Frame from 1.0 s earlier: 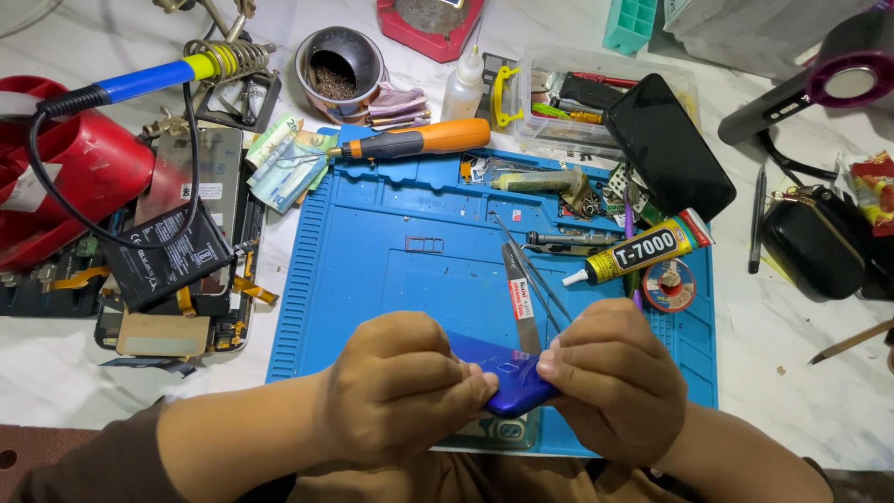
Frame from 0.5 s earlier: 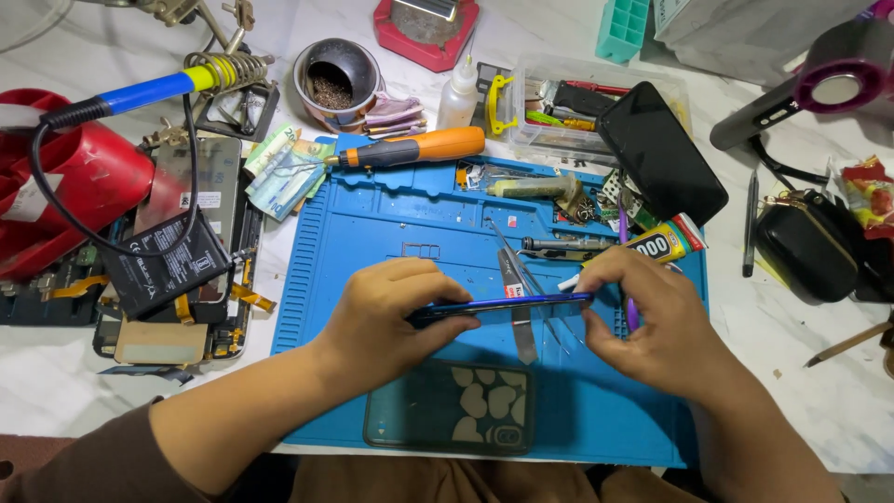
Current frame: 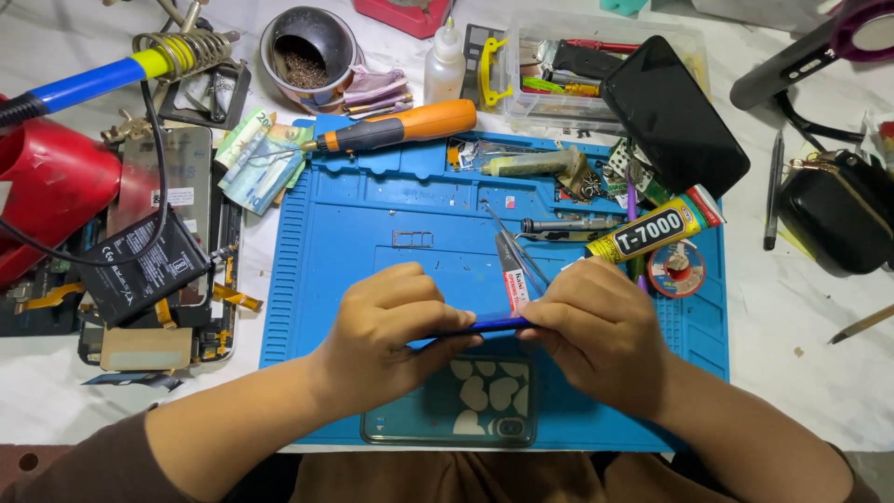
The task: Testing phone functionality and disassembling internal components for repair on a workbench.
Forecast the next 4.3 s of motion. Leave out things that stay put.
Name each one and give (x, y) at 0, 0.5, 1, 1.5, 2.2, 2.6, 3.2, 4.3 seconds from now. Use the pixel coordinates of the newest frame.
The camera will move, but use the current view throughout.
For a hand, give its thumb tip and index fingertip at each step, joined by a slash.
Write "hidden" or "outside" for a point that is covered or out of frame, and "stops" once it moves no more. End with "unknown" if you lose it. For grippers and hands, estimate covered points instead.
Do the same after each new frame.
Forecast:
blue smartphone: (496, 324) (500, 330) (498, 294) (484, 324) (485, 339) (509, 348) (510, 357) (519, 355)
left hand: (480, 339)/(466, 325) (482, 352)/(465, 329) (460, 314)/(443, 271) (473, 342)/(470, 311) (472, 356)/(467, 307) (461, 367)/(470, 338) (471, 373)/(474, 351) (476, 371)/(483, 337)
right hand: (521, 331)/(521, 318) (511, 344)/(531, 291) (545, 314)/(565, 293) (508, 349)/(510, 320) (539, 341)/(542, 319) (555, 366)/(558, 339) (559, 379)/(565, 356) (545, 380)/(573, 338)

